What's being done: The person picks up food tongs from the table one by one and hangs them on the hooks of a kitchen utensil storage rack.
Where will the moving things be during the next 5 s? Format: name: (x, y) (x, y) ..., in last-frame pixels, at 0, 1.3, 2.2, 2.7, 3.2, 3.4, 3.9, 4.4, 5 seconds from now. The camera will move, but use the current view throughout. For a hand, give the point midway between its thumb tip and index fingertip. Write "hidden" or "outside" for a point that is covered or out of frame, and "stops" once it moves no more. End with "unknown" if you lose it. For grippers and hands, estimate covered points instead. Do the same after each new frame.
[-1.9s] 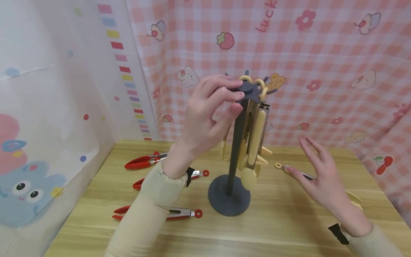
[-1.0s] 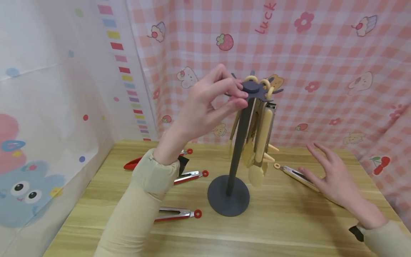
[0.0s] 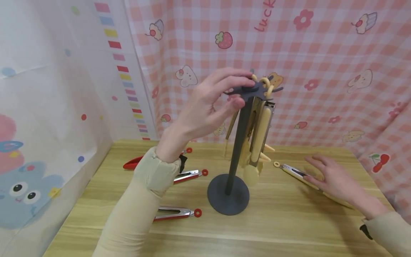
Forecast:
yellow silicone and steel tongs: (313, 183) (312, 182) (312, 182) (312, 182) (311, 182) (311, 182) (309, 183) (307, 183) (304, 183)
right hand: (298, 166) (300, 177) (300, 176) (300, 177) (299, 176) (299, 177) (296, 178) (292, 177) (288, 176)

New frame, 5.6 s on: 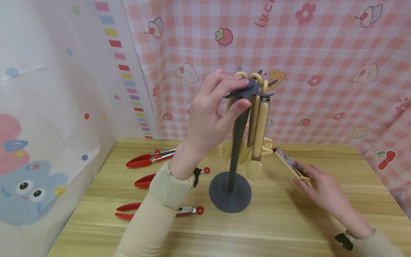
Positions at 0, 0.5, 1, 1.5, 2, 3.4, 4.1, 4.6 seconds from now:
yellow silicone and steel tongs: (303, 176) (304, 170) (304, 163) (304, 160) (304, 158) (296, 158) (288, 158) (284, 155)
right hand: (290, 169) (291, 165) (295, 159) (297, 155) (296, 156) (288, 153) (281, 153) (278, 151)

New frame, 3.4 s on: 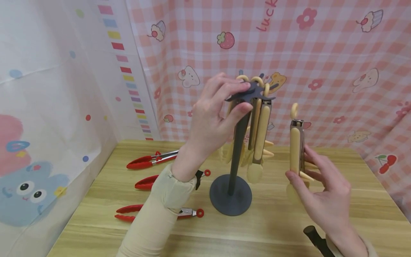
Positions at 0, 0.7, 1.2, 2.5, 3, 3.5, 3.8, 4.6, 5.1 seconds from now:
yellow silicone and steel tongs: (297, 161) (289, 161) (285, 158) (277, 156) (275, 156) (273, 157) (272, 158) (264, 159) (260, 158)
right hand: (289, 156) (283, 156) (279, 154) (273, 152) (271, 152) (270, 152) (268, 153) (260, 154) (257, 153)

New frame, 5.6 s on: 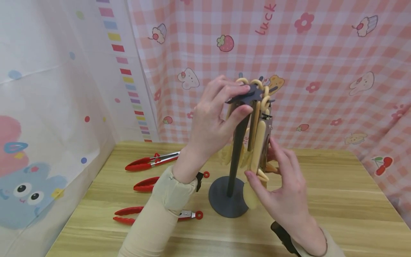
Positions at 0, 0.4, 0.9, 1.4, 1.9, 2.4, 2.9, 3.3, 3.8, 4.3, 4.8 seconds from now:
yellow silicone and steel tongs: (259, 158) (258, 157) (257, 156) (257, 156) (256, 156) (256, 156) (256, 154) (255, 154) (255, 154) (255, 153) (256, 150)
right hand: (256, 153) (256, 152) (256, 151) (256, 151) (256, 151) (255, 152) (255, 152) (255, 152) (256, 152) (257, 147) (263, 137)

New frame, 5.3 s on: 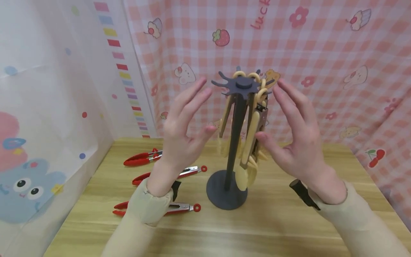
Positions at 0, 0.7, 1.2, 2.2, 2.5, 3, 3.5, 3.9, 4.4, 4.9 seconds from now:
red silicone and steel tongs: (168, 208) (168, 208) (168, 208) (168, 208) (168, 208) (168, 208) (170, 199) stops
left hand: (213, 108) (193, 142) (191, 162) (189, 185) (188, 191) (187, 199) (182, 202) (181, 204) (178, 204) (177, 206)
right hand: (261, 111) (255, 94) (249, 87) (252, 83) stops

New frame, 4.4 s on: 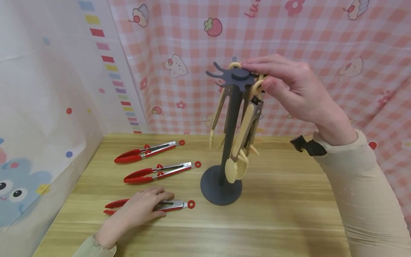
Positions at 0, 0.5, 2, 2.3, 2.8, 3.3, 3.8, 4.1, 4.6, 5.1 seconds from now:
red silicone and steel tongs: (155, 206) (155, 206) (158, 191) (158, 189) (163, 182) (162, 178) (172, 176) (176, 173) (187, 164) (196, 154)
left hand: (172, 202) (171, 203) (172, 184) (172, 180) (179, 172) (178, 167) (185, 165) (189, 163) (198, 154) (205, 145)

